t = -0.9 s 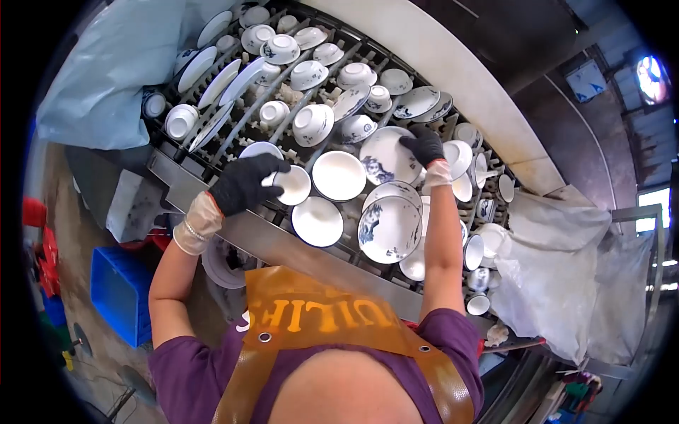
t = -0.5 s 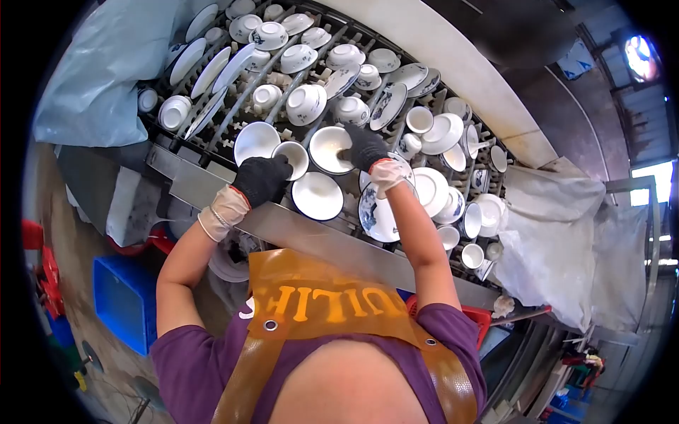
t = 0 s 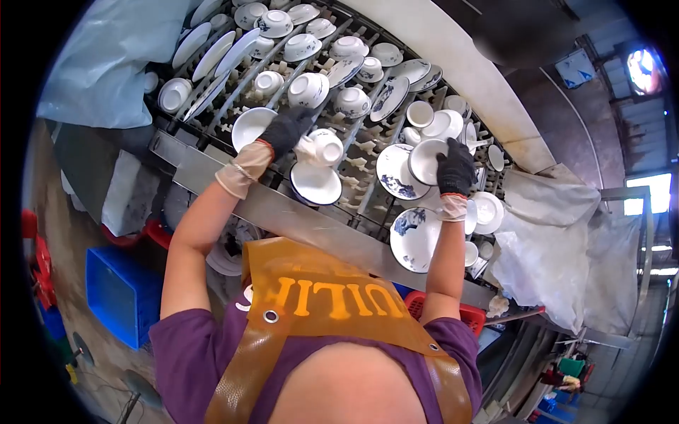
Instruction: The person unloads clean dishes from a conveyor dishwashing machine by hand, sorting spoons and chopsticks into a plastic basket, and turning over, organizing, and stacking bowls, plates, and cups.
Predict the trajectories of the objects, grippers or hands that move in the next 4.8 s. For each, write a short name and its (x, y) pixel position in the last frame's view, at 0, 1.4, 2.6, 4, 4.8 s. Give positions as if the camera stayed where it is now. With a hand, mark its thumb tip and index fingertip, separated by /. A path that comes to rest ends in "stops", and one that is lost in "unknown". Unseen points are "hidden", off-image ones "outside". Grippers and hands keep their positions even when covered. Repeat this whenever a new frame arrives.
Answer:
white floral bowl: (429, 161) (468, 183) (463, 191) stops
white bowl with dark rim: (315, 182) (364, 183) stops
small white cup: (420, 113) (420, 113) (423, 114) (405, 137) (405, 137)
white plate: (442, 126) (442, 126) (442, 126) (459, 98) (392, 99)
small patterned dish: hidden (474, 141) (474, 135) (485, 120) hidden
white ceramic spoon: hidden hidden hidden (492, 184) (487, 202)
left hand: (310, 122)/(310, 116) (363, 207)/(375, 186) (423, 128)/(419, 116) (477, 104)/(473, 95) (405, 164)/(398, 164)
right hand: (442, 156)/(450, 142) (487, 193)/(494, 180) (469, 147)/(468, 137) (485, 180)/(491, 178) (485, 199)/(492, 199)

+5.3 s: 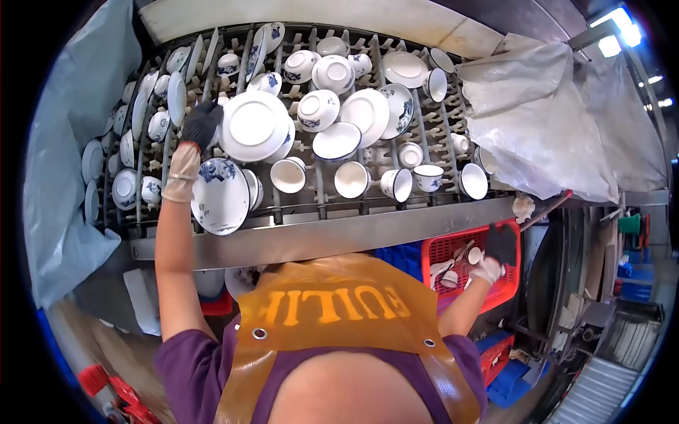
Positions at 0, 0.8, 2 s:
large blue-patterned plate: (220, 196) (215, 188) (199, 167)
large white plate: (254, 125) (249, 136) (218, 137)
left hand: (220, 106)/(219, 105) (236, 227)/(227, 221) (249, 215)/(243, 202)
right hand: (495, 225)/(505, 226) (255, 112)/(265, 89) (293, 174)/(283, 166)

